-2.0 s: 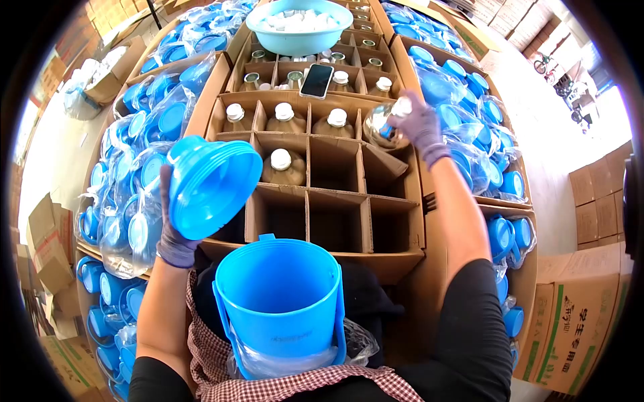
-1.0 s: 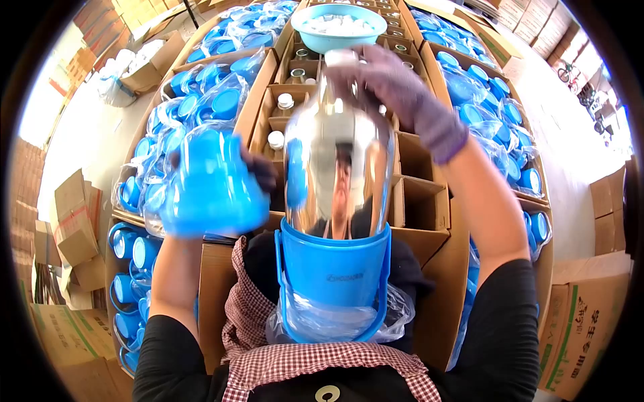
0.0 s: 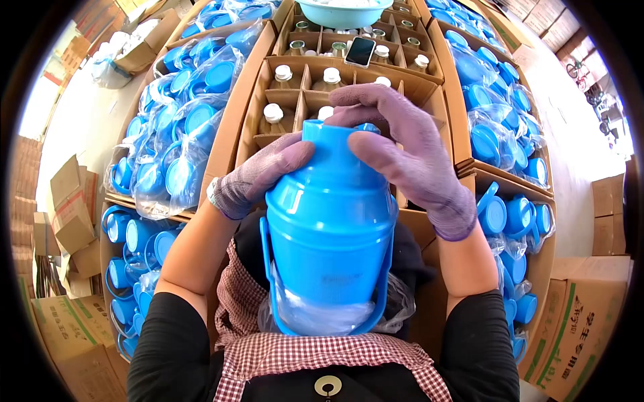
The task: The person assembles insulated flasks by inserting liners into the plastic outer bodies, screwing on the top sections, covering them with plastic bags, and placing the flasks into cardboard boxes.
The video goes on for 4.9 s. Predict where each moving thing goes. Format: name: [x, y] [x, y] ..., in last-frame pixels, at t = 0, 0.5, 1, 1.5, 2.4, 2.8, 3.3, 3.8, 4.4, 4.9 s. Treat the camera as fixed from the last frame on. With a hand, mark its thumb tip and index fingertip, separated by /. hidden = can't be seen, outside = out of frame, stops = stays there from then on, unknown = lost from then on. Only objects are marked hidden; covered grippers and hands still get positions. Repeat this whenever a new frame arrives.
blue plastic flask body: [328, 269] [328, 270] [337, 245] [318, 328] [297, 380] [285, 384] [303, 372] [308, 360] [254, 273] [226, 271]
blue flask top section: [332, 176] [337, 181] [335, 178] outside outside outside outside outside [126, 285] [90, 318]
clear plastic bag: [330, 314] [330, 314] [317, 329] [305, 344] [289, 352] [276, 347] [296, 347] [324, 354] [295, 267] [271, 274]
left hand: [307, 144]/[344, 138] [333, 181]/[324, 143] [320, 163]/[329, 158] [293, 320]/[249, 218] outside/[229, 333] outside/[260, 355] outside/[246, 317] outside/[258, 313] [154, 293]/[177, 302] [133, 311]/[152, 309]
right hand: [344, 148]/[339, 98] [374, 187]/[355, 107] [283, 341]/[262, 242] outside outside outside outside outside [368, 365]/[367, 364] [349, 361]/[346, 337]

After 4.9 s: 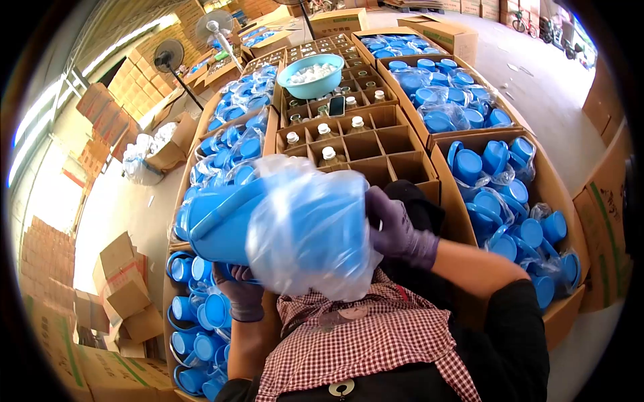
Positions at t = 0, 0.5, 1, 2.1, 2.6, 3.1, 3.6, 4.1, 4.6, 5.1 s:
blue plastic flask body: [282, 226] [295, 221] [299, 215] [315, 277] [302, 278] [313, 281] [325, 252] [348, 250] [335, 265] [371, 260]
blue flask top section: [191, 221] [201, 211] [201, 212] [225, 360] [235, 371] [247, 346] [267, 331] [310, 323] [295, 314] [341, 299]
silver glass liner with white stopper: hidden hidden hidden hidden hidden [210, 387] [235, 379] [290, 365] [276, 342] [336, 316]
clear plastic bag: [312, 231] [358, 228] [377, 213] [378, 226] [342, 208] [348, 235] [344, 229] [365, 223] [342, 249] [383, 248]
left hand: [213, 255]/[229, 251] [221, 245]/[233, 255] [218, 243]/[229, 251] [184, 300]/[207, 294] [292, 211]/[292, 207] [229, 247]/[231, 259] [230, 234]/[241, 229] [281, 278]/[292, 281] [264, 275]/[268, 275] [289, 221]/[318, 191]
right hand: [356, 216]/[347, 198] [368, 235]/[366, 203] [383, 211]/[369, 203] [379, 203]/[358, 193] [345, 191]/[328, 189] [400, 222]/[390, 202] [393, 258]/[396, 246] [402, 342]/[388, 307] [383, 324]/[375, 307] [406, 372]/[413, 326]

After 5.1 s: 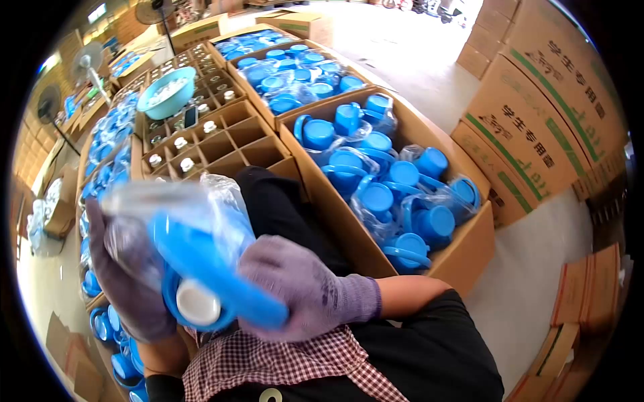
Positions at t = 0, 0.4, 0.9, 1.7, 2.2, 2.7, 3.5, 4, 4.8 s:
blue plastic flask body: [216, 241] [321, 105] [388, 91] [398, 132] [386, 127] [386, 127] [386, 127] [386, 127] hidden
blue flask top section: [201, 286] [394, 36] [387, 69] [403, 115] [384, 109] [384, 109] [384, 109] [384, 109] hidden
silver glass liner with white stopper: [198, 301] [304, 164] [391, 75] [395, 108] [397, 122] [397, 122] [397, 122] hidden hidden
clear plastic bag: [186, 216] [331, 125] [392, 101] [399, 123] [411, 125] [411, 125] [411, 125] [411, 125] hidden
blue cup-shaped flask cap: [378, 105] [378, 105] [378, 105] [378, 105] [374, 98] [381, 105] [380, 100] [403, 135] hidden
blue plastic flask body: hidden hidden [372, 121] [372, 121] [372, 121] [372, 121] [372, 121] [372, 121] [343, 41]
blue flask top section: hidden hidden [374, 115] [374, 115] [374, 115] [374, 115] [374, 115] [374, 115] [351, 20]
clear plastic bag: hidden hidden [382, 115] [382, 115] [382, 115] [382, 115] [382, 115] [382, 115] [326, 17]
left hand: [106, 212]/[125, 184] outside [127, 204]/[128, 194] [124, 209]/[125, 202] [129, 201]/[127, 199] [138, 192]/[137, 190] [144, 193]/[142, 190] [156, 184]/[154, 180] [171, 158]/[171, 149]
right hand: [258, 332]/[233, 279] [479, 54]/[458, 42] [430, 64]/[431, 65] [417, 124]/[424, 127] [370, 101]/[386, 93] [397, 113]/[402, 110] [361, 107]/[372, 99] [398, 129]/[406, 115] outside

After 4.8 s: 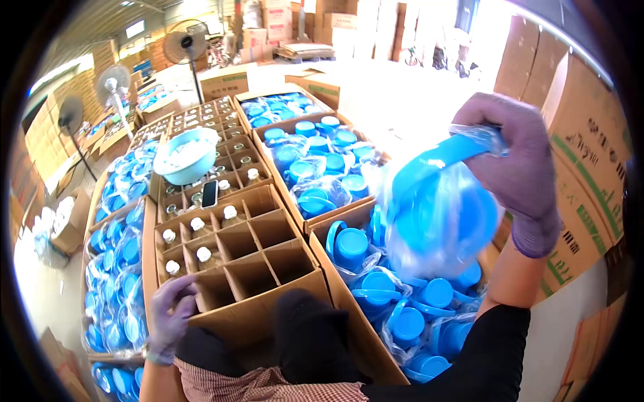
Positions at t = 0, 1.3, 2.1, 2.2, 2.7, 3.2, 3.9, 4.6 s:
blue plastic flask body: [431, 229] [227, 372] [205, 317] [216, 330] [208, 329] [196, 319] [205, 329] [202, 325]
blue flask top section: [453, 206] [196, 310] [190, 275] [198, 280] [190, 282] [181, 276] [179, 280] [175, 277]
clear plastic bag: [428, 216] [247, 397] [220, 358] stops
left hand: [190, 301]/[187, 282] outside/[223, 401] [166, 309]/[174, 294] [171, 318]/[176, 305] [177, 317]/[179, 309] [136, 305]/[152, 283] [148, 274]/[172, 266] [147, 279]/[164, 267]
right hand: [455, 147]/[459, 137] [224, 317]/[211, 303] [215, 295]/[208, 270] [229, 288]/[224, 269] [213, 285]/[214, 272] [260, 332]/[287, 290] [179, 305]/[175, 274] [256, 289]/[218, 271]

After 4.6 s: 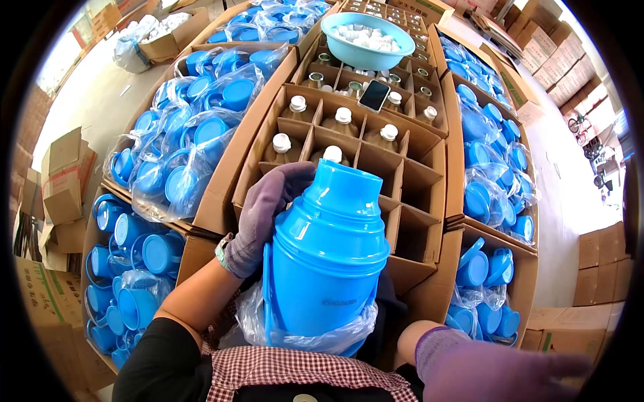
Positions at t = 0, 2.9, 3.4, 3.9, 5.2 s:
blue plastic flask body: [320, 296] [322, 296] [324, 298] [317, 300] [329, 263]
blue flask top section: [337, 211] [332, 209] [333, 212] [340, 212] [251, 157]
left hand: [272, 175]/[307, 165] [258, 177]/[301, 171] [273, 178]/[315, 179] [237, 270]/[290, 244] [211, 153]/[244, 141]
right hand: [528, 398]/[552, 396] [532, 374]/[579, 371] outside/[557, 398] [383, 260]/[384, 233] [320, 145]/[335, 128]

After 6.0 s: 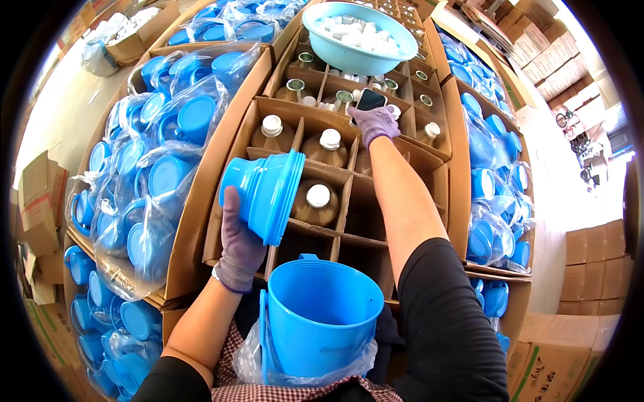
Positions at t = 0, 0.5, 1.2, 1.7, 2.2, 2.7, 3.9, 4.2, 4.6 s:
blue flask top section: [264, 193] [267, 194] [263, 194] [263, 193] [261, 194] [278, 221] [173, 365] [177, 381] [307, 276]
black smartphone: [370, 102] [372, 100] [373, 101] [371, 102] [382, 68] hidden hidden hidden hidden
silver glass liner with white stopper: [316, 203] [316, 203] [316, 203] [316, 203] [316, 203] hidden [427, 253] [335, 303] [319, 367]
left hand: [224, 190]/[261, 175] [228, 191]/[262, 176] [225, 190]/[259, 176] [224, 189]/[258, 173] [223, 188]/[260, 173] [217, 198]/[274, 182] [85, 317]/[221, 269] [110, 346]/[171, 283] [215, 248]/[312, 215]
right hand: [350, 110]/[387, 114] [358, 117]/[388, 101] [357, 118]/[385, 102] [356, 119]/[386, 105] [367, 74]/[391, 81] [355, 160]/[335, 141] unknown

